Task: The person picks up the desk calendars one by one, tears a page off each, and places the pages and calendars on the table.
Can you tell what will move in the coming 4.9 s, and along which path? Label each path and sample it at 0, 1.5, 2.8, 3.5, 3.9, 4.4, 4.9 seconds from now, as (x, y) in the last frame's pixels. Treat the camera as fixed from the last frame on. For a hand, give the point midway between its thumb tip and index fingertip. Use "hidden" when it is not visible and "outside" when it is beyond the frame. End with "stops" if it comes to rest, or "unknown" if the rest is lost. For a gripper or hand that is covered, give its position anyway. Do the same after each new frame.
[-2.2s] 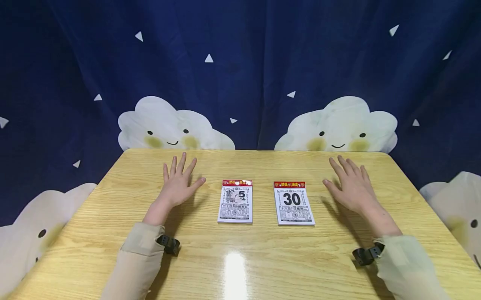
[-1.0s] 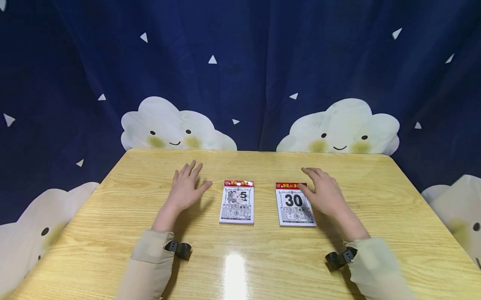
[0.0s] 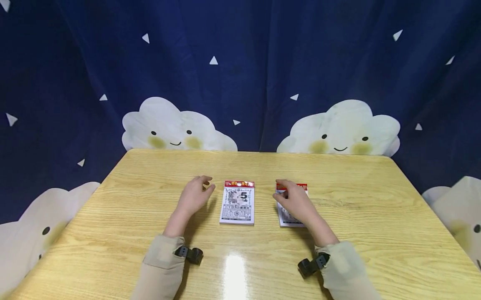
small tear-off calendar with red header: (238, 203) (238, 203) (244, 186) (251, 179) (255, 174) stops
calendar page with black 5: (238, 205) (238, 205) (244, 189) (251, 183) (255, 177) stops
left hand: (215, 181) (228, 199) (230, 180) (236, 175) (239, 169) stops
right hand: (277, 188) (255, 205) (262, 183) (270, 176) (275, 172) (278, 172) (268, 176)

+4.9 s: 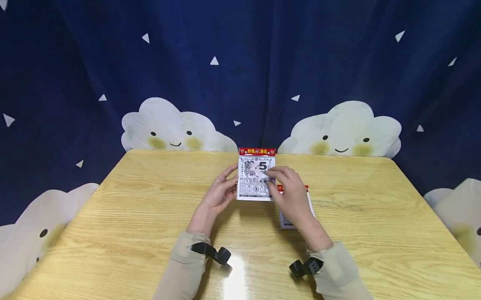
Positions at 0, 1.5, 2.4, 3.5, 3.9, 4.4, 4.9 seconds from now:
small tear-off calendar with red header: (256, 174) (252, 171) (254, 176) (249, 171) (249, 170) (245, 169) (234, 169)
calendar page with black 5: (256, 178) (252, 171) (266, 157) (274, 147) (279, 143) (286, 137) (289, 143)
left hand: (241, 170) (236, 168) (239, 167) (235, 165) (234, 164) (229, 164) (220, 165)
right hand: (269, 177) (261, 186) (283, 152) (296, 143) (302, 139) (310, 137) (311, 141)

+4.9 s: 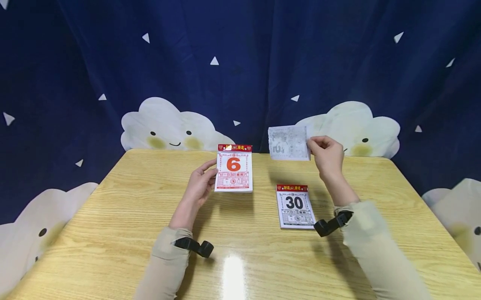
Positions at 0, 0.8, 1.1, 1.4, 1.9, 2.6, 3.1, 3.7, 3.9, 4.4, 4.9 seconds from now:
small tear-off calendar with red header: (234, 168) (226, 175) (224, 177) (224, 180) (223, 183) (221, 185) stops
calendar page with black 5: (289, 142) (272, 157) (264, 164) (255, 176) (252, 183) (253, 187) (253, 188) stops
left hand: (220, 165) (213, 171) (211, 174) (211, 176) (212, 177) (210, 181) (209, 184) (209, 184) (212, 181) (231, 184) (247, 190)
right hand: (310, 141) (287, 152) (277, 160) (266, 174) (259, 194) (257, 203) (257, 203) (259, 199) (266, 196) (278, 190) (294, 189)

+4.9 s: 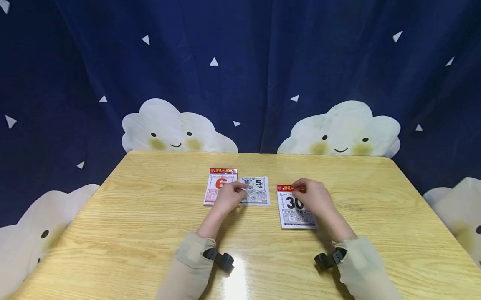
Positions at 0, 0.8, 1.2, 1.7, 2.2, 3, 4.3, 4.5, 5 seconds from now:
larger tear-off calendar with red header: (295, 208) (295, 208) (295, 208) (297, 208) (296, 203) (279, 188) (267, 182) stops
calendar page with black 30: (296, 210) (296, 210) (296, 210) (297, 210) (296, 206) (280, 191) (267, 185) stops
left hand: (248, 191) (274, 204) (280, 206) (280, 205) (280, 199) (264, 184) (255, 179) stops
right hand: (294, 189) (313, 202) (312, 206) (313, 205) (313, 200) (298, 181) (281, 182) (272, 193) (267, 203)

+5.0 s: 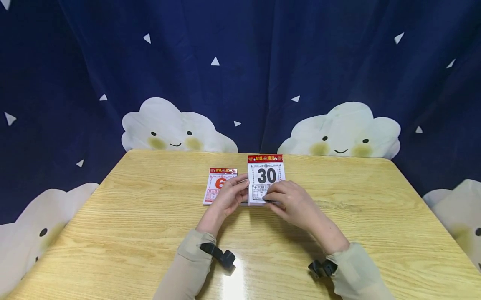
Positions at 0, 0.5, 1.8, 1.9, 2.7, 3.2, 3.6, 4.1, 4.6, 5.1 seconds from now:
larger tear-off calendar with red header: (266, 180) (266, 180) (263, 181) (264, 181) (259, 178) (257, 177) (259, 179) (263, 182) (270, 187) (276, 194)
calendar page with black 30: (266, 182) (266, 181) (286, 163) (286, 163) (299, 154) (311, 153) (312, 156) (315, 160) (318, 164) (321, 168)
left hand: (253, 178) (252, 178) (249, 178) (249, 178) (246, 177) (243, 177) (245, 179) (250, 180) (257, 185) (264, 190)
right hand: (267, 203) (269, 198) (306, 161) (308, 160) (321, 155) (331, 153) (332, 154) (334, 157) (337, 161) (338, 164)

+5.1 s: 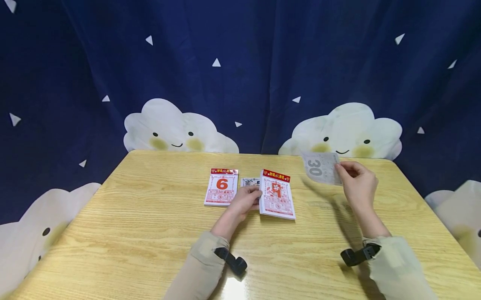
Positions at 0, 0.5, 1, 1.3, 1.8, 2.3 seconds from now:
larger tear-off calendar with red header: (277, 194) (280, 198) (283, 197) (284, 198) stops
calendar page with black 30: (322, 168) (324, 172) (323, 179) (319, 183) (317, 191) (320, 195)
left hand: (265, 190) (269, 192) (270, 192) (271, 192) (271, 196) (274, 198)
right hand: (339, 164) (341, 168) (338, 173) (334, 177) (328, 187) (330, 200)

